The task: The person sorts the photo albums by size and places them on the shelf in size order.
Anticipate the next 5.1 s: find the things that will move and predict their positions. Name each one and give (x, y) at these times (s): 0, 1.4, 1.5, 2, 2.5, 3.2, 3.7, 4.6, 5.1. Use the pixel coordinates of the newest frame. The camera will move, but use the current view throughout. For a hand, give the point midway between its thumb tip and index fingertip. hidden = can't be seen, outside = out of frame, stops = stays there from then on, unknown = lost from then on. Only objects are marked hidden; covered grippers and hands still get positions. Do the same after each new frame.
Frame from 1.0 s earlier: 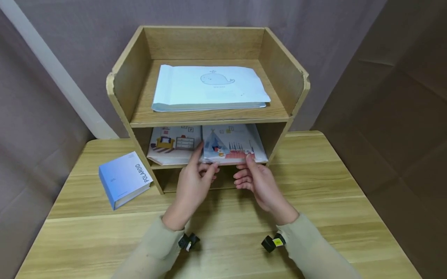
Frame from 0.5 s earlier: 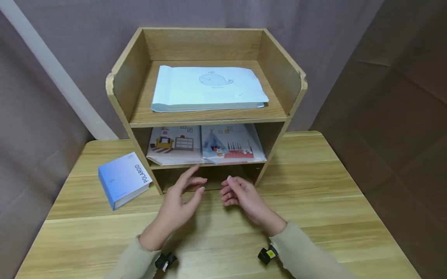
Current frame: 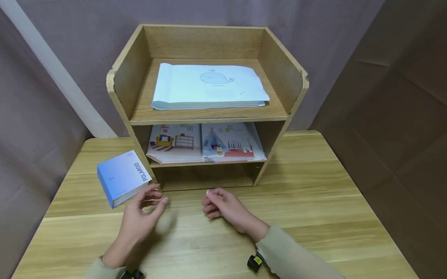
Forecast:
blue Polaroid photo album: (124, 178) (123, 176) (124, 177) (123, 182) (123, 187) (121, 203) (137, 218) (186, 214) (195, 198)
left hand: (172, 191) (120, 184) (119, 185) (118, 187) (114, 191) (118, 203) (128, 226) (180, 211) (186, 198)
right hand: (214, 194) (145, 186) (146, 185) (141, 190) (149, 195) (146, 201) (163, 212) (210, 207) (219, 196)

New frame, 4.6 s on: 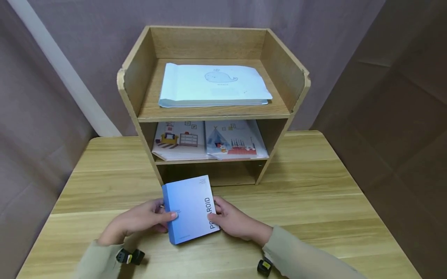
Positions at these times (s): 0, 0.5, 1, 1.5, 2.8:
blue Polaroid photo album: (191, 209) (199, 194) (197, 186) (193, 179) (189, 174)
left hand: (183, 208) (190, 195) (190, 194) (186, 187) (185, 185)
right hand: (213, 204) (222, 194) (221, 185) (215, 178) (207, 187)

